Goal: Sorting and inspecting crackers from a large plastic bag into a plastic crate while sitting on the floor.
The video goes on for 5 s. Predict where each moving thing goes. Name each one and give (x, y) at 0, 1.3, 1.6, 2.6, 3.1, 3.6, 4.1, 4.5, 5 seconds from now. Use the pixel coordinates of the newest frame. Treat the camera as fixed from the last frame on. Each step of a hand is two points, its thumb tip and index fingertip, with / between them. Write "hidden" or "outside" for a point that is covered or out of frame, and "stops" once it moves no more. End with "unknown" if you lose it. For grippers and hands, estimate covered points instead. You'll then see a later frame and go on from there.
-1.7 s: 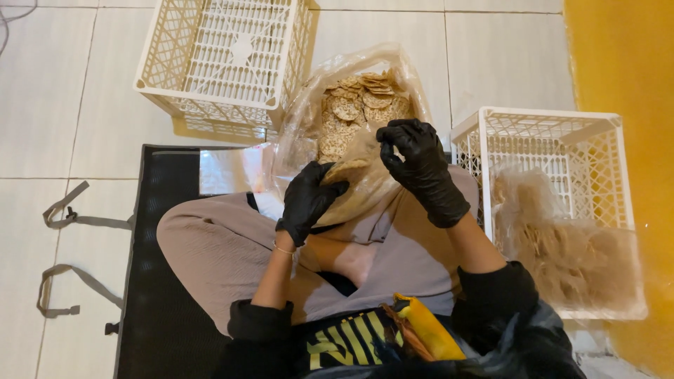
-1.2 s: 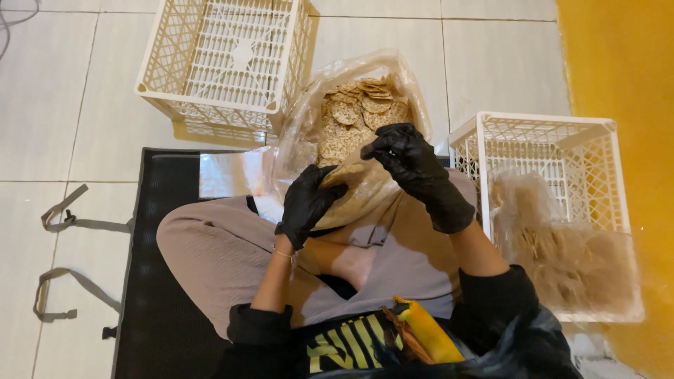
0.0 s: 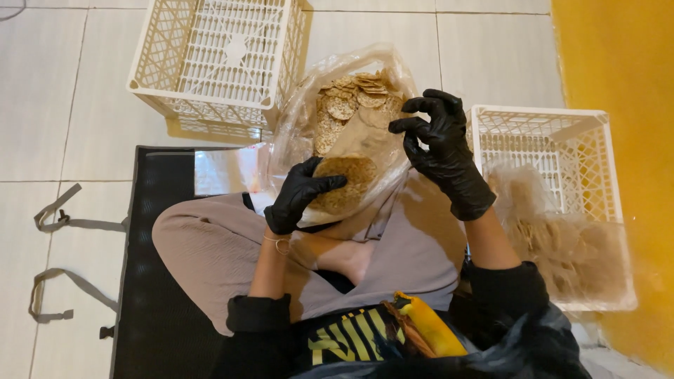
small clear bag of crackers: (352, 172) (352, 182) (353, 188) (362, 206) (367, 202) (374, 197) (406, 194) (396, 191) (400, 189)
left hand: (330, 179)/(345, 161) (341, 200)/(341, 170) (335, 201)/(339, 172) (365, 205)/(358, 175) (369, 194)/(356, 175) (364, 200)/(374, 183) (406, 207)/(407, 182) (399, 206)/(399, 186) (376, 204)/(374, 192)
right hand: (409, 134)/(395, 131) (399, 159)/(392, 150) (402, 161)/(400, 159) (375, 168)/(383, 171) (402, 142)/(408, 118) (389, 162)/(391, 159) (408, 159)/(408, 152) (405, 172)/(402, 166) (420, 167)/(412, 161)

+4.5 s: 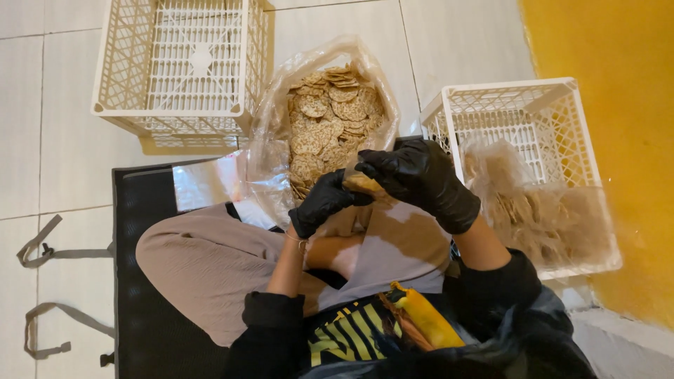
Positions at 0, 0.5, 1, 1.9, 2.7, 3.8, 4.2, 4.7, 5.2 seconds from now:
small clear bag of crackers: (368, 180) (373, 178) (378, 165) (513, 106) (573, 128) (525, 154) stops
left hand: (373, 195)/(372, 175) (355, 196)/(351, 184) (382, 192)/(378, 164) (421, 139)/(424, 123) (402, 134)/(408, 125) (397, 142)/(402, 128) (393, 140)/(398, 128) (398, 137)/(403, 127) (390, 134)/(393, 123)
right hand: (370, 161)/(366, 155) (383, 154)/(374, 148) (392, 149)/(387, 144) (550, 98)/(554, 83) (600, 118)/(607, 115) (561, 144)/(554, 135) (527, 129)/(520, 146) (529, 132)/(526, 148) (524, 132)/(520, 148)

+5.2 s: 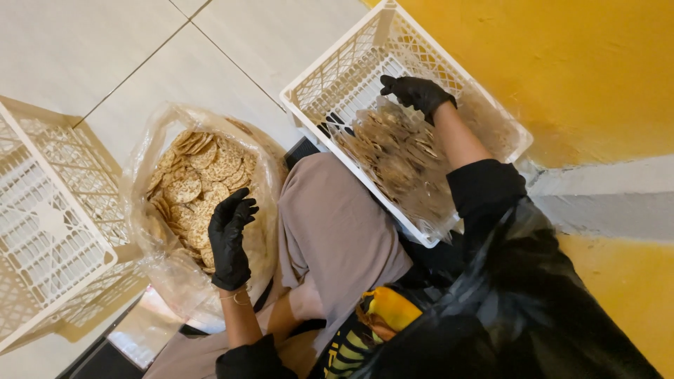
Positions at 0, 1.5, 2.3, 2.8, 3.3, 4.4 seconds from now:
empty clear plastic pouch: hidden hidden (120, 362) (107, 376) (119, 343) (150, 304)
left hand: (243, 206)/(242, 190) (115, 348)/(108, 337) (174, 311)/(143, 301) (193, 321)/(122, 307) (120, 354)/(108, 334) (116, 339)/(115, 334)
right hand: (376, 89)/(387, 100) (125, 317)/(113, 319) (160, 284)/(175, 264) (173, 281)/(179, 271) (98, 340)/(96, 317) (173, 257)/(198, 266)

